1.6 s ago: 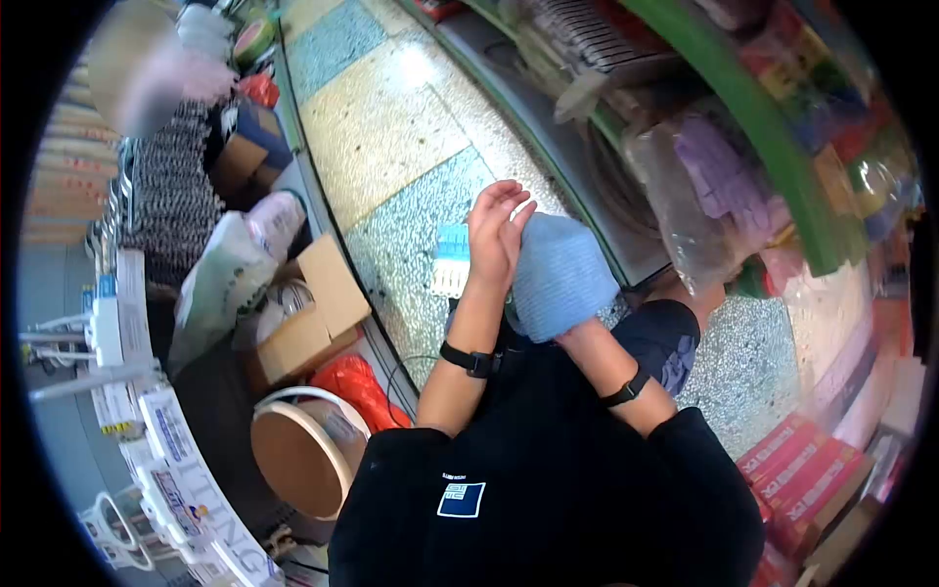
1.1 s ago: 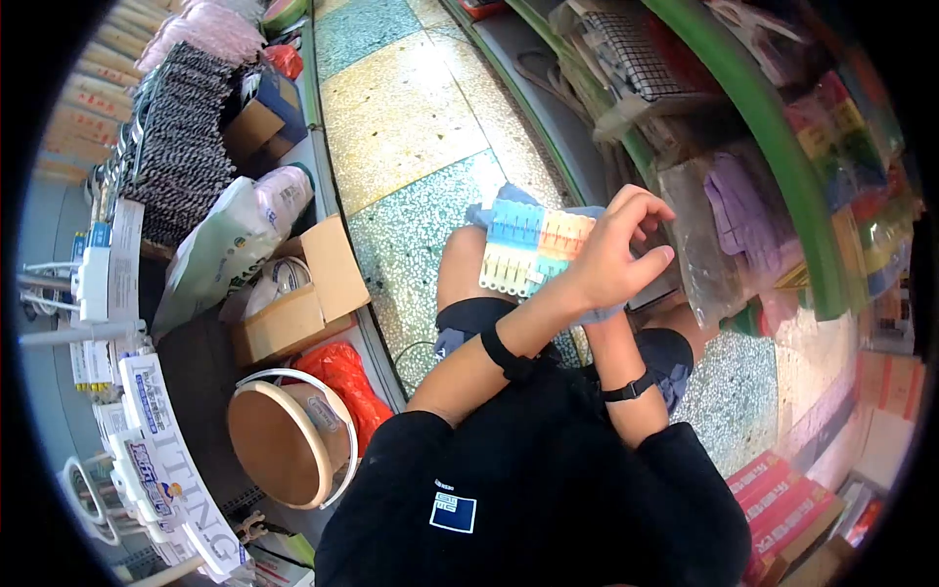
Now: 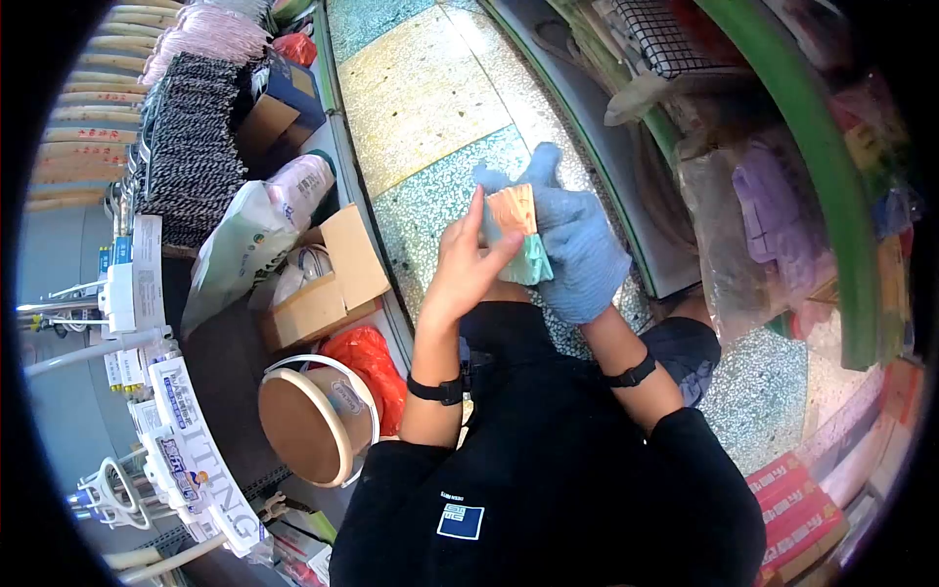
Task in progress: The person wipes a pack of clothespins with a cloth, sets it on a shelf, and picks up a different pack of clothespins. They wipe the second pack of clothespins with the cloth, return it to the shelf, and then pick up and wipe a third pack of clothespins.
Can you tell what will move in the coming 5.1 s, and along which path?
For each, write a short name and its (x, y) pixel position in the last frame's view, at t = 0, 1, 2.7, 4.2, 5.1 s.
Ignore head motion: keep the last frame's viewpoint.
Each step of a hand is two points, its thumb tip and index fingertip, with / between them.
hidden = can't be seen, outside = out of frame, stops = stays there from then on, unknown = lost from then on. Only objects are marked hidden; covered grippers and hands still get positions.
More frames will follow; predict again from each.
blue cloth: (578, 247) (621, 267) (621, 262) (521, 293) (604, 285)
pack of multicolored clothespins: (516, 235) (525, 220) (512, 237) (515, 212) (503, 225)
left hand: (519, 237)/(483, 201) (462, 243)/(521, 160) (482, 245)/(511, 183) (453, 282)/(514, 225) (439, 209)/(500, 169)
right hand: (526, 251)/(522, 210) (577, 264)/(577, 230) (680, 275)/(648, 222) (508, 335)/(494, 278) (633, 290)/(617, 259)

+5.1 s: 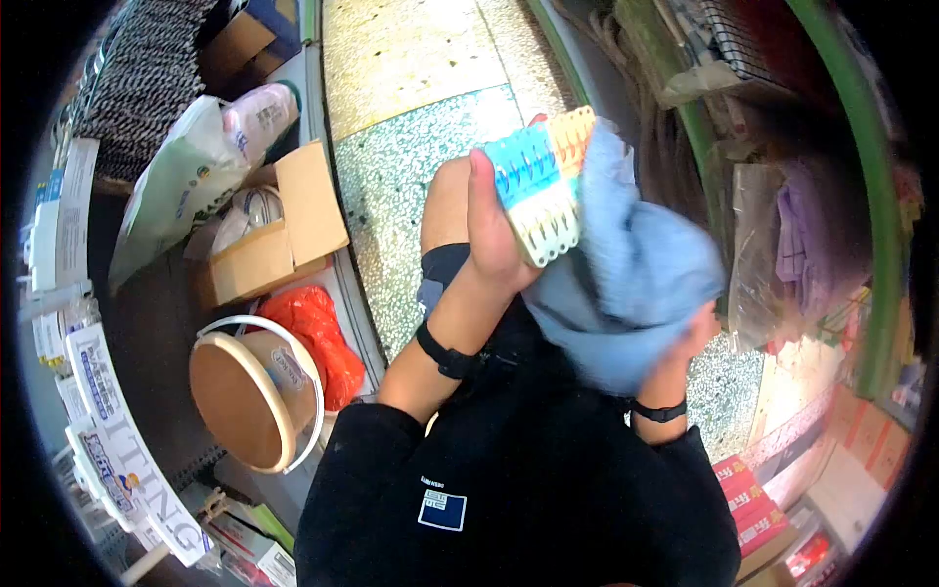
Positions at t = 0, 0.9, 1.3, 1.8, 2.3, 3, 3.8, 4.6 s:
blue cloth: (634, 276) (647, 251) (649, 253) (652, 266) (664, 266) (652, 274) (649, 279) (646, 281)
pack of multicolored clothespins: (546, 183) (610, 220) (568, 215) (559, 227) (555, 237) (549, 254) (549, 255) (538, 252)
left hand: (468, 145)/(548, 115) (620, 268)/(605, 180) (531, 232)/(577, 174) (500, 234)/(566, 180) (466, 252)/(600, 199) (476, 264)/(606, 225) (472, 270)/(597, 214) (461, 256)/(600, 211)
right hand: (671, 288)/(649, 249) (648, 201)/(630, 192) (623, 238)/(634, 213) (637, 248)/(642, 222) (682, 248)/(652, 215) (653, 239)/(617, 239) (650, 245)/(619, 237) (646, 257)/(630, 228)

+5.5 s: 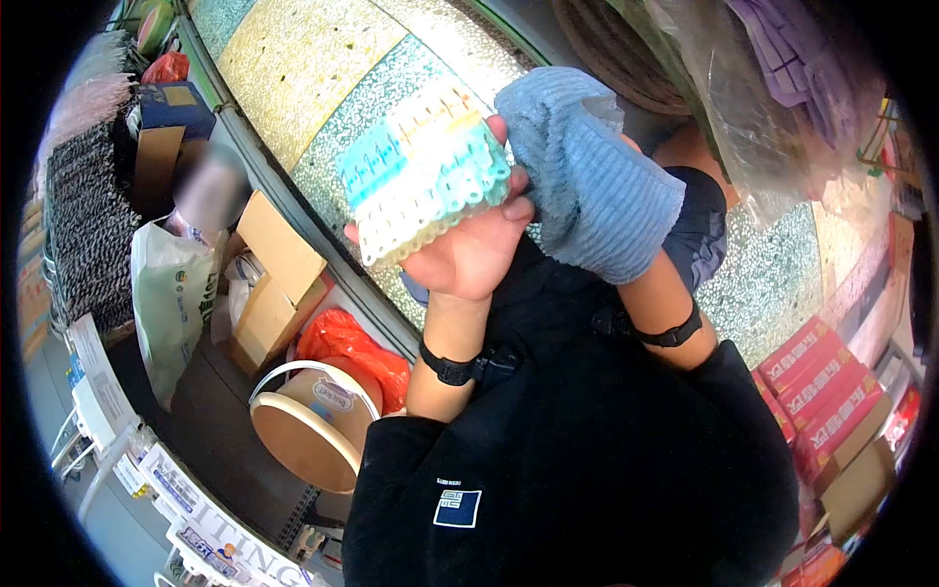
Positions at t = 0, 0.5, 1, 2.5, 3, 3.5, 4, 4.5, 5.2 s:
blue cloth: (590, 173) (593, 167) (576, 115) (616, 200) (611, 204) (596, 215) (600, 214) (592, 217) (605, 204)
pack of multicolored clothespins: (425, 173) (434, 154) (455, 164) (512, 193) (521, 216) (516, 232) (521, 233) (520, 232) (515, 222)
left hand: (351, 227)/(450, 103) (346, 194)/(452, 99) (356, 181)/(462, 110) (484, 143)/(482, 138) (509, 205)/(507, 185) (511, 208)/(516, 171) (519, 218)/(525, 158) (514, 219)/(523, 169) (483, 207)/(506, 148)
right hand: (604, 124)/(539, 107) (592, 111)/(537, 93) (563, 188)/(550, 114) (571, 167)/(556, 170) (566, 183)/(560, 185) (541, 189)/(540, 196) (549, 189)/(549, 196) (538, 193)/(540, 199) (548, 173)/(544, 179)

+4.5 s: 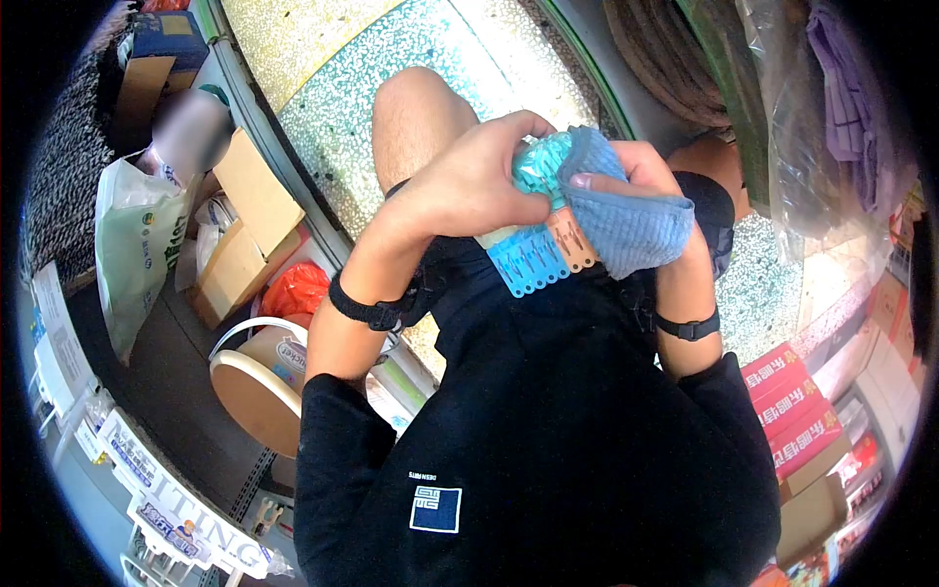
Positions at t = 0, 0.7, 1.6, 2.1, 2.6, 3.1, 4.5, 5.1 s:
blue cloth: (624, 214) (638, 204) (645, 193) (635, 202) (630, 200) (625, 203) (630, 166) (625, 195)
pack of multicolored clothespins: (540, 214) (539, 204) (555, 157) (545, 159) (543, 162) (538, 165) (534, 195) (540, 200)
left hand: (536, 199)/(554, 146) (510, 180)/(543, 120) (495, 141)/(518, 137) (487, 137)/(512, 126) (502, 146)/(526, 130) (507, 147)/(522, 131) (507, 215)/(500, 179) (518, 218)/(518, 186)
right hand: (570, 176)/(569, 183) (584, 157)/(575, 161) (619, 133)/(607, 129) (605, 146)/(599, 139) (599, 146)/(595, 139) (590, 150)/(587, 147) (601, 218)/(617, 148) (604, 193)/(608, 176)

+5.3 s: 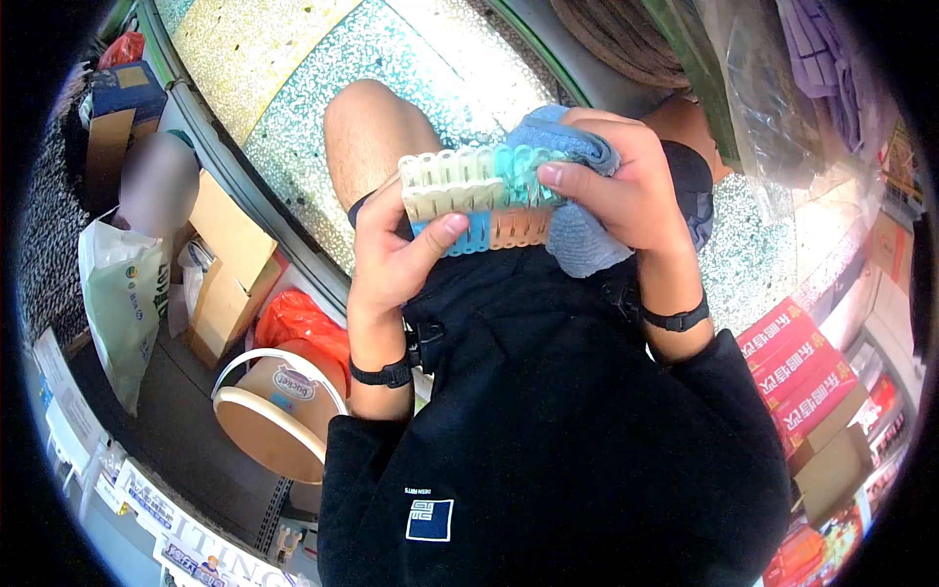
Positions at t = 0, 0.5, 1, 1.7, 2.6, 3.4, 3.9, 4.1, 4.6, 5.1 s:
blue cloth: (577, 179) (591, 202) (589, 203) (578, 187) (569, 193) (573, 186) (574, 210) (576, 210) (567, 160) (567, 145)
pack of multicolored clothespins: (484, 198) (476, 201) (481, 203) (467, 207) (449, 191) (465, 202) (462, 205) (471, 203) (483, 182) (434, 144)
left hand: (465, 217)/(462, 180) (436, 204)/(442, 168) (438, 194)/(451, 163) (417, 189)/(439, 157) (396, 177)/(421, 142) unknown
right hand: (544, 172)/(550, 159) (564, 168)/(549, 156) (554, 161)/(544, 149) (565, 150)/(556, 154) (547, 153)/(537, 161) (542, 175)/(549, 168) (538, 181)/(532, 175) (531, 191)/(524, 176) (528, 189)/(537, 174) (554, 153)/(567, 133)

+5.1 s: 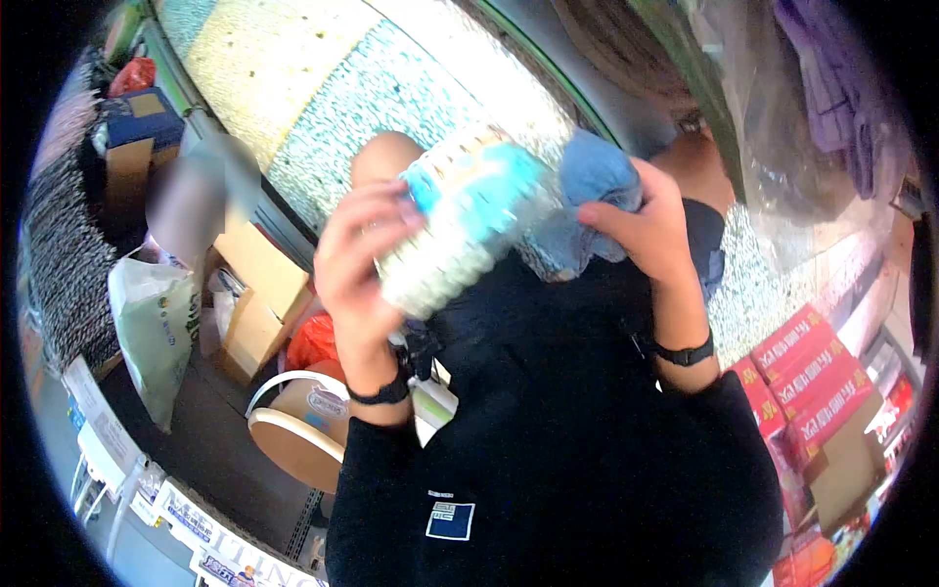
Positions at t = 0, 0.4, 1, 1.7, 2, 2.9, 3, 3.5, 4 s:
blue cloth: (587, 200) (573, 184) (559, 192) (574, 209) (568, 211) (589, 219) (593, 217) (582, 205) (595, 214)
pack of multicolored clothespins: (462, 217) (401, 211) (308, 198) hidden hidden hidden hidden hidden hidden
left hand: (440, 247)/(431, 221) (380, 284)/(397, 269) (322, 279)/(343, 288) unknown
right hand: (574, 209)/(586, 186) (565, 165)/(566, 154) (559, 174)/(555, 154) (572, 176)/(564, 166) (567, 168)/(555, 151) (603, 179)/(591, 160) (605, 177)/(593, 155) (591, 164)/(584, 147) (609, 174)/(600, 157)

